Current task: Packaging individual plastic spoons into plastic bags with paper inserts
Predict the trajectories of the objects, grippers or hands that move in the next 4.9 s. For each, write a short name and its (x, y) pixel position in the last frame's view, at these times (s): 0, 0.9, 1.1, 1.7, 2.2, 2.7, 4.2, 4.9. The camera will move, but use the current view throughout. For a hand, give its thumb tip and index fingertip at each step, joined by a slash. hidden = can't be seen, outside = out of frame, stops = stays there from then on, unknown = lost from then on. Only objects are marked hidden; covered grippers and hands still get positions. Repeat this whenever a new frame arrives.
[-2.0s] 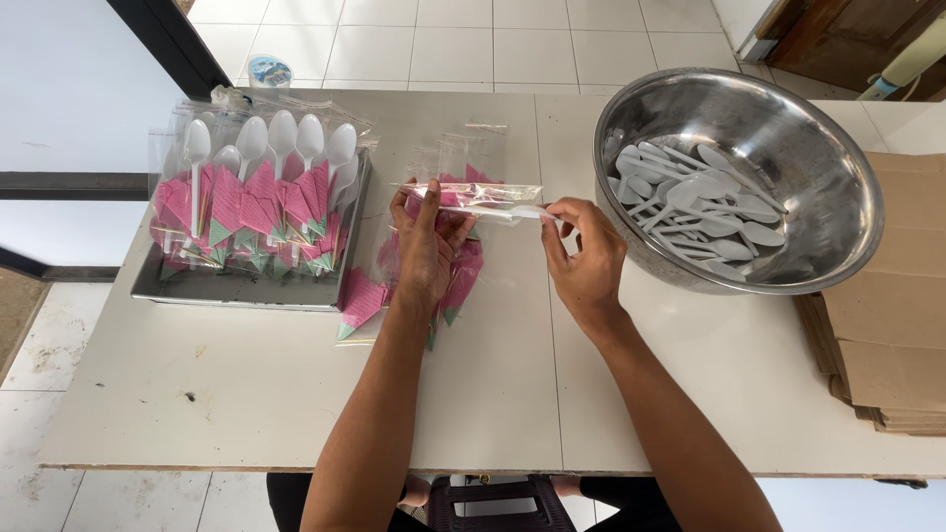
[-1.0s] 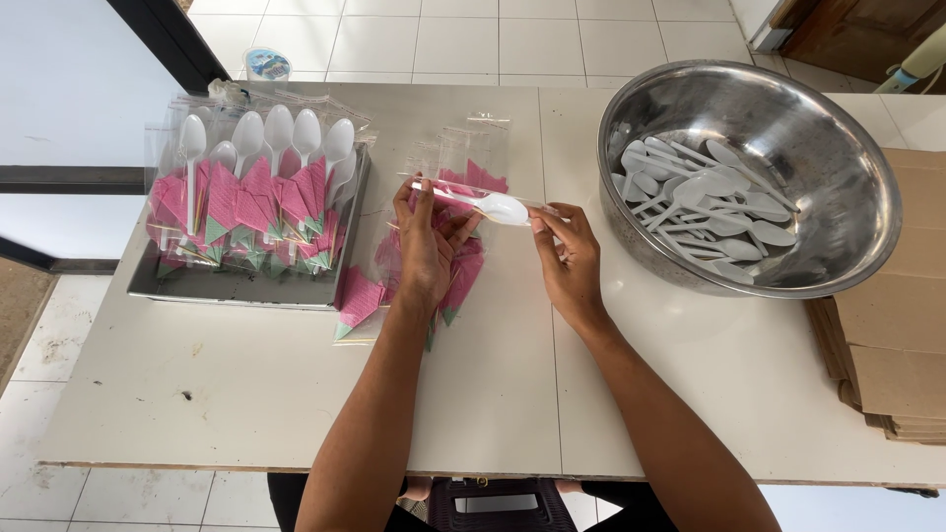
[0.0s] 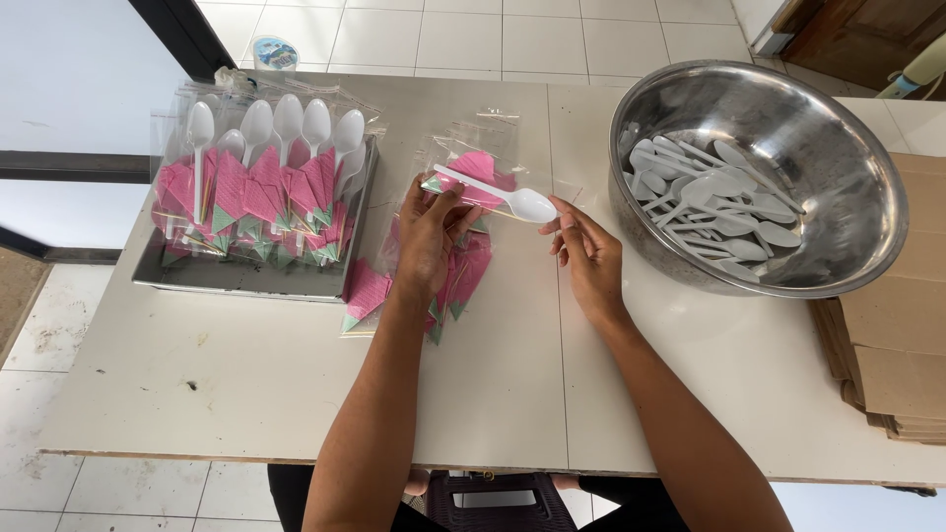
clear bag with pink paper insert: (495, 192) (362, 113) (255, 116) (225, 145) stops
white plastic spoon: (498, 192) (371, 96) (263, 96) (227, 137) (232, 143) stops
clear bag with pink paper insert: (495, 148) (495, 148) (495, 148) (495, 148) (495, 148) (553, 185) (526, 267) (516, 263)
left hand: (461, 186)/(451, 178) (350, 148)/(337, 158) (241, 155)/(218, 157) (212, 190)/(217, 178) (514, 207)/(505, 180) (521, 199)/(530, 194) (535, 240)/(527, 180) (526, 219)/(519, 212)
right hand: (567, 221)/(552, 200) (560, 223)/(561, 201) (557, 227)/(553, 208) (553, 229)/(544, 217) (556, 231)/(544, 223) (570, 226)/(560, 212) (551, 234)/(548, 233) (548, 231)/(545, 220)

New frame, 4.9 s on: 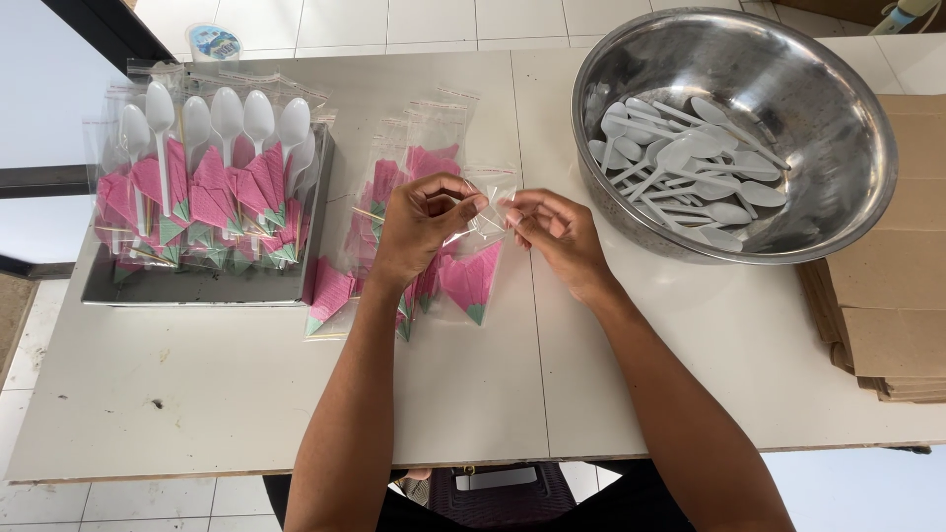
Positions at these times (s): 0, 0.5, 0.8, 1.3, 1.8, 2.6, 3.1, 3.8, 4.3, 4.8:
clear bag with pink paper insert: (476, 251) (470, 267) (478, 263) (471, 235) (463, 232) (482, 167) (466, 186) (448, 177) (435, 172) (437, 170)
left hand: (485, 203)/(478, 196) (492, 223)/(488, 214) (501, 222)/(498, 212) (475, 215)/(482, 204) (465, 218)/(467, 207) (428, 157)/(385, 135) (433, 161)/(393, 122) (417, 160)/(380, 136) (398, 155)/(362, 143) (399, 154)/(369, 138)
right hand: (509, 214)/(506, 202) (498, 224)/(506, 184) (507, 219)/(522, 175) (511, 214)/(553, 160) (505, 216)/(509, 204) (508, 222)/(499, 180) (480, 248)/(463, 194) (497, 239)/(479, 201) (615, 173)/(597, 161) (750, 136)/(729, 126)

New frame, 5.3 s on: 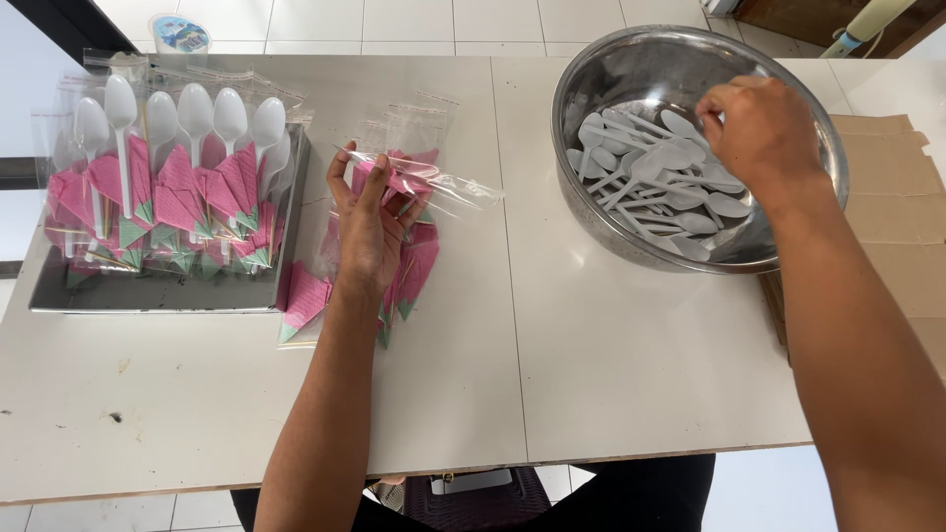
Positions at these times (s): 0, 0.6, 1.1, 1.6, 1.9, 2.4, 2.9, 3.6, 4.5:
white plastic spoon: hidden hidden hidden hidden hidden hidden (672, 192) (606, 152) (497, 190)
left hand: (382, 162)/(354, 146) (363, 158)/(368, 172) (371, 160)/(372, 167) stops
right hand: (709, 117)/(701, 118) (516, 172)/(510, 160) (478, 180)/(474, 131) (479, 181)/(484, 137) (480, 176)/(478, 168) (677, 128)/(672, 114) (688, 191)/(689, 186) (639, 173)/(594, 143) (536, 177)/(528, 176)

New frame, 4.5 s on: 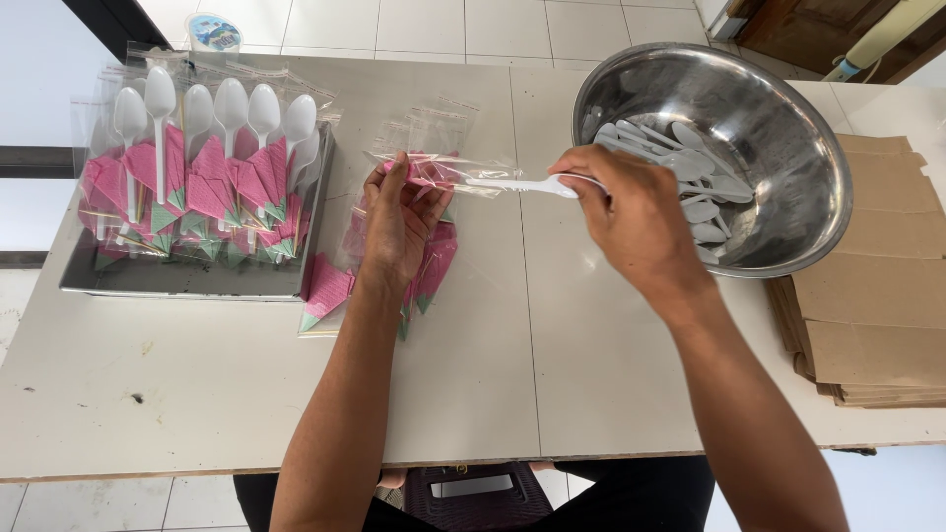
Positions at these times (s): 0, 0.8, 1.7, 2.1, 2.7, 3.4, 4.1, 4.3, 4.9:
clear bag with pink paper insert: (445, 173) (448, 177) (481, 182) (494, 192) (290, 119) (196, 157) (205, 155) stops
white plastic spoon: (525, 185) (454, 183) (484, 190) (493, 201) (301, 98) (195, 141) stops
clear bag with pink paper insert: (446, 140) (446, 140) (446, 140) (446, 140) (446, 140) (446, 140) (466, 174) (485, 181) (501, 235)
left hand: (401, 154)/(394, 164) (406, 154)/(394, 164) (437, 159)/(429, 161) (460, 212)/(452, 204) (269, 144)/(264, 138) (205, 209)/(194, 201) (436, 208)/(427, 189) (441, 203)/(446, 188) (473, 207)/(463, 164)
right hand: (562, 174)/(555, 172) (501, 195)/(501, 180) (538, 202)/(535, 190) (556, 191)/(554, 184) (544, 189)/(523, 185) (532, 198)/(510, 200) (524, 208)/(508, 208) (524, 206)/(511, 203) (516, 214)/(510, 204)

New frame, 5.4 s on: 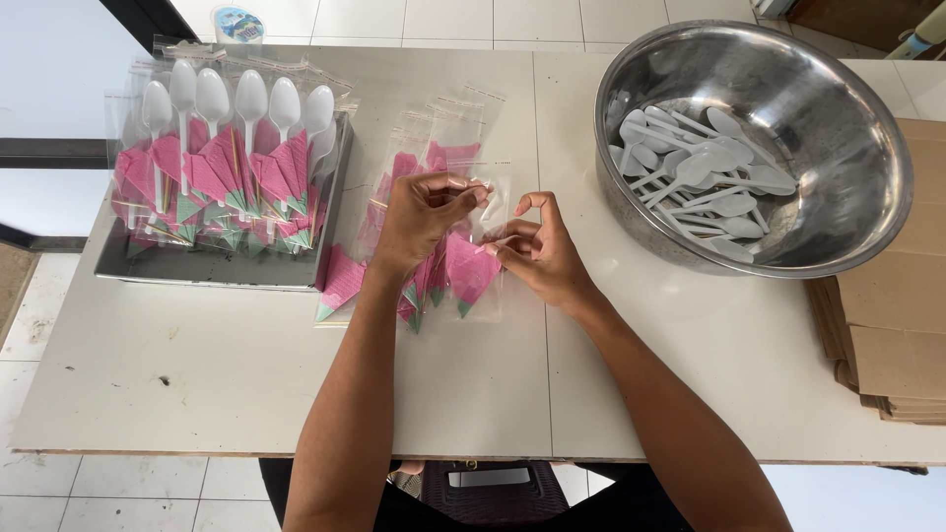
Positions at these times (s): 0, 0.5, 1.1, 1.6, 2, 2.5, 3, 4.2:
clear bag with pink paper insert: (476, 244) (470, 254) (461, 274) (462, 261) (474, 217) (491, 179) (453, 183) (446, 167)
left hand: (487, 195)/(485, 186) (493, 212)/(497, 197) (502, 236)/(505, 225) (494, 239)/(495, 231) (460, 214)/(461, 189) (435, 153)/(408, 114) (412, 169)/(400, 101) (401, 144)/(387, 134)
right hand: (490, 250)/(516, 215) (511, 221)/(520, 182) (503, 224)/(503, 223) (510, 233)/(508, 222) (526, 208)/(525, 204) (512, 223)/(505, 192) (479, 269)/(467, 214) (549, 227)/(525, 204)

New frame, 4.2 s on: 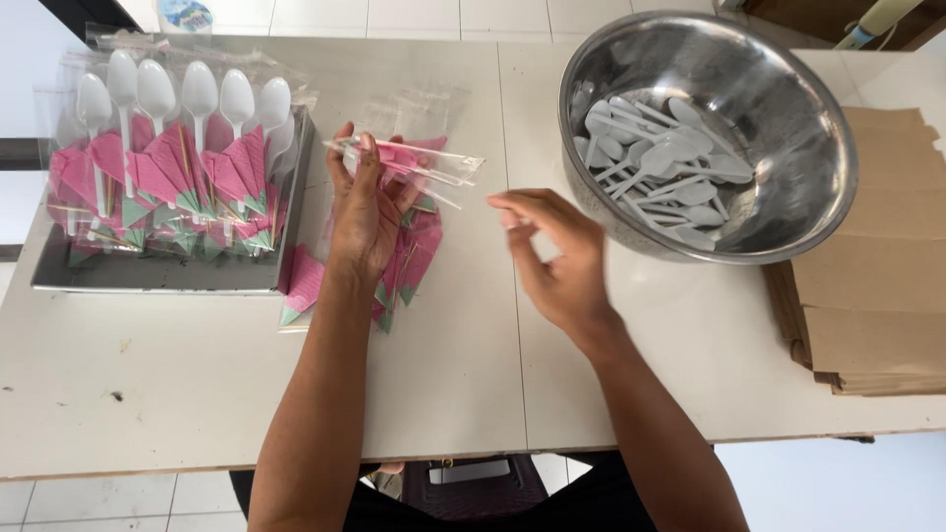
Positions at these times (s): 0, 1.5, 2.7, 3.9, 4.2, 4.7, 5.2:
white plastic spoon: hidden hidden hidden (664, 139) (680, 119) (498, 148) (423, 172)
left hand: (362, 139)/(348, 129) (343, 136)/(354, 140) (341, 136)/(375, 145) (340, 136)/(360, 159) (338, 135)/(357, 161) (345, 137)/(366, 167) (348, 137)/(366, 157)
right hand: (515, 221)/(488, 199) (671, 165)/(685, 159) (488, 132)/(469, 105) (695, 147)/(686, 146) (742, 98)/(736, 85) (570, 116)/(564, 115) (452, 171)/(449, 141)

